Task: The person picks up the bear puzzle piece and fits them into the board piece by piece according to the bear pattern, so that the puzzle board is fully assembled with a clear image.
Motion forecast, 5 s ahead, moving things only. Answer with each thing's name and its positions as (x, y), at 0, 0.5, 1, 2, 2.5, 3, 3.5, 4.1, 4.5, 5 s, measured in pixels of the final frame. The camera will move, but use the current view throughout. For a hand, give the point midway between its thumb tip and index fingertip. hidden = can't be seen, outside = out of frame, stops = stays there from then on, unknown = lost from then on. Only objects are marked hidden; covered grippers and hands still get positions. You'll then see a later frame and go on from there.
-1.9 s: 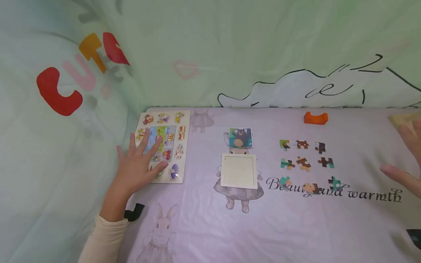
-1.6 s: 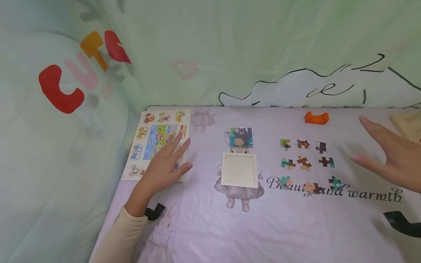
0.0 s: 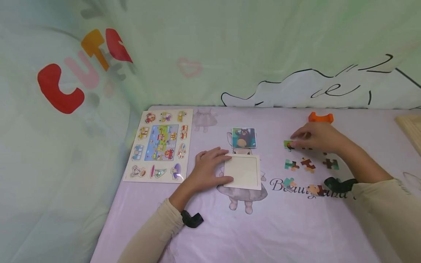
green corner jigsaw piece: (289, 145) (288, 144) (288, 145) (283, 144) (267, 147) (253, 154) (242, 157) (234, 160) stops
right hand: (301, 142) (297, 144) (296, 144) (292, 144) (276, 146) (264, 151) (253, 154) (247, 157) stops

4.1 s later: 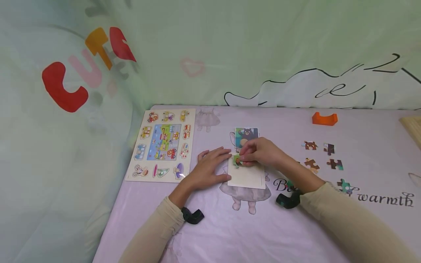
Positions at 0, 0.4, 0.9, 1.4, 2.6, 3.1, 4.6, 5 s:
right hand: (250, 157) (249, 158) (248, 158) (250, 158) (250, 159) (250, 159) (256, 160) (259, 160)

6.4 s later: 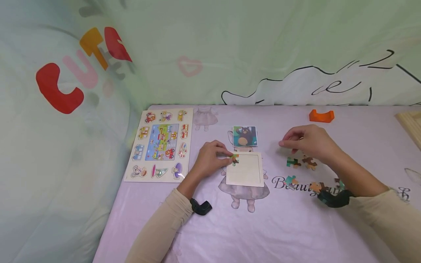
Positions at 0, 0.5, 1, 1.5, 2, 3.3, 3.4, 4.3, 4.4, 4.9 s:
brown bear-face jigsaw piece: (307, 143) (307, 143) (307, 143) (307, 143) (307, 142) (307, 142) (307, 142) (299, 142) (296, 141) (284, 146)
right hand: (291, 145) (302, 138) (309, 136) (316, 137) (317, 140) (320, 142) (321, 142) (311, 141) (308, 140) (293, 143)

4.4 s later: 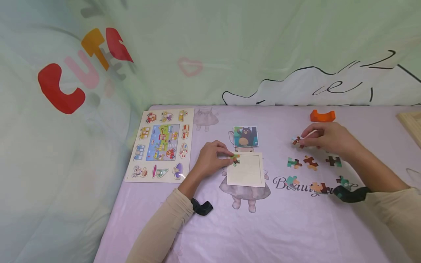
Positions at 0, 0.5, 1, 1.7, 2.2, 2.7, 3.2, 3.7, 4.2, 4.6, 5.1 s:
brown bear-face jigsaw piece: (297, 142) (285, 146) (269, 150) (252, 155) (246, 158) stops
right hand: (309, 141) (294, 144) (281, 149) (265, 154) (260, 156) (257, 156) (256, 156) (257, 157) (257, 157) (261, 157) (261, 158)

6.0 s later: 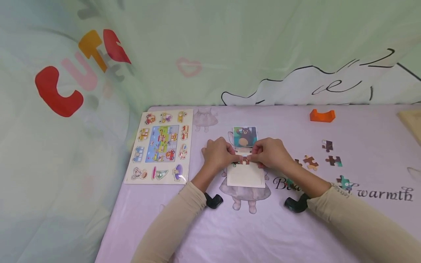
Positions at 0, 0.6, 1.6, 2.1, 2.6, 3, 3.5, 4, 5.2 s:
right hand: (262, 158) (260, 159) (261, 159) (277, 155) (310, 140) (333, 135) (340, 139) (338, 143) (339, 144)

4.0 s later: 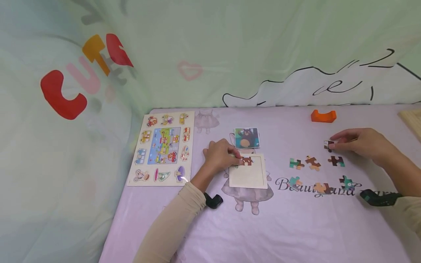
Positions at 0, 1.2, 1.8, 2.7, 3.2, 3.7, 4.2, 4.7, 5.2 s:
dark corner jigsaw piece: (330, 145) (330, 145) (317, 147) (278, 156) (263, 161) (256, 161) stops
right hand: (340, 143) (340, 144) (325, 146) (288, 154) (274, 159) (268, 159) stops

